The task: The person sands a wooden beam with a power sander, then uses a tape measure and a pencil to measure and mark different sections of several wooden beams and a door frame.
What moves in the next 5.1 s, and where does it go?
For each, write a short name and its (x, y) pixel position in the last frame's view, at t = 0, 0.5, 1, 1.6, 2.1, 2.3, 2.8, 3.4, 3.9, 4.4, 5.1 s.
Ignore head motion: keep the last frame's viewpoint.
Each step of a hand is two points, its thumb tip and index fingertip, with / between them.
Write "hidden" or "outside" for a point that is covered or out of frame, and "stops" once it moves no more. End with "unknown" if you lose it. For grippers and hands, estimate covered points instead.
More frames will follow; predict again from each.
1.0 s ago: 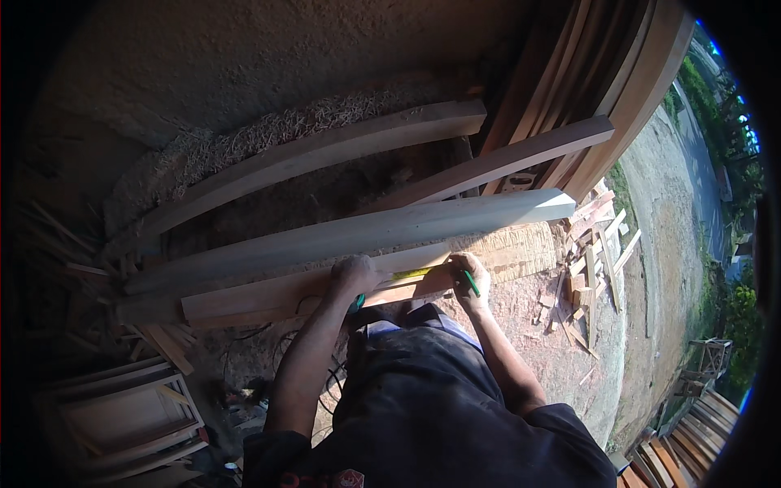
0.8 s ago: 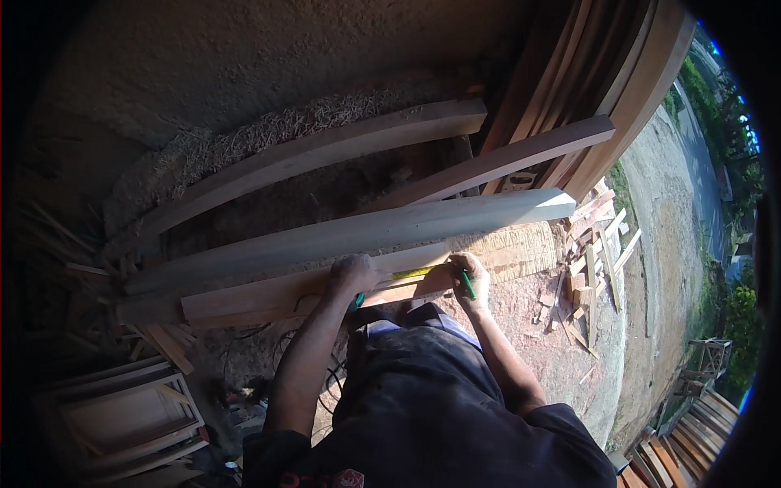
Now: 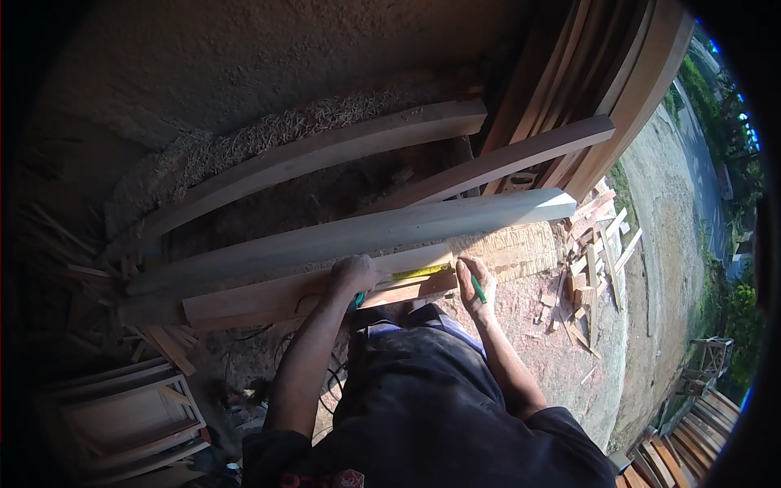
green tape measure with yellow blade: (359, 296) (359, 297) (360, 297) (359, 296) (355, 307) (340, 327) (223, 351) (181, 335) (182, 333) (183, 331) (192, 331)
green pencil: (475, 284) (475, 291) (474, 290) (474, 290) (481, 291) (456, 308) (296, 311) (213, 311) (216, 298) (209, 298) (205, 303)
left hand: (388, 277)/(368, 284) (389, 278)/(369, 284) (389, 279)/(369, 283) (389, 278)/(369, 283) (390, 287)/(369, 294) (380, 304)/(361, 318) (243, 325)/(240, 339) (192, 318)/(199, 317) (195, 314)/(202, 311) stops
right hand: (461, 266)/(461, 260) (459, 275)/(462, 275) (458, 275)/(461, 275) (461, 276)/(462, 277) (469, 270)/(469, 262) (441, 288)/(439, 275) (289, 314)/(283, 305) (207, 314)/(207, 310) (200, 293)/(208, 292) (199, 300)/(202, 299) (197, 308)/(200, 308)

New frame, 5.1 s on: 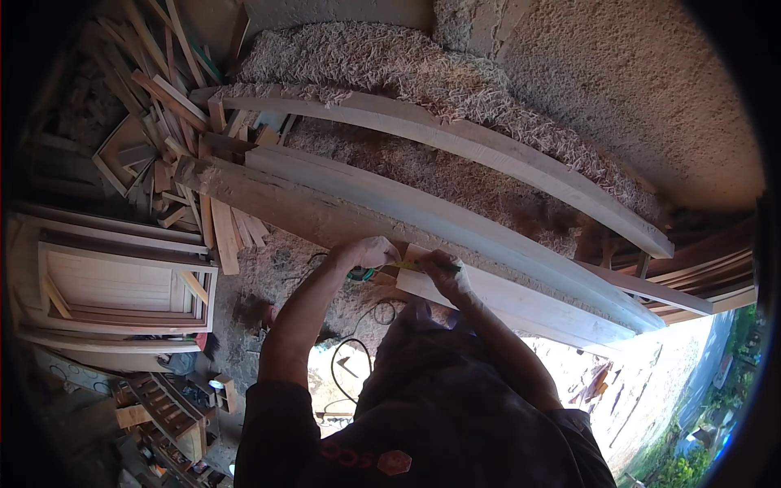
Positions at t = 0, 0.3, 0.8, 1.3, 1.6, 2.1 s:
green tape measure with yellow blade: (362, 273) (363, 272) (362, 273) (361, 272) (351, 261) hidden
green pencil: (442, 266) (440, 265) (439, 265) (444, 264) (473, 274) (478, 298)
left hand: (389, 261)/(397, 261) (390, 260)/(397, 260) (392, 260)/(399, 259) (390, 260)/(396, 262) (377, 230)/(374, 241) (381, 217)/(372, 219)
right hand: (424, 264)/(422, 264) (422, 264)/(420, 263) (421, 263)/(420, 263) (425, 259)/(421, 259) (475, 257)/(456, 267) (474, 291)/(466, 299)

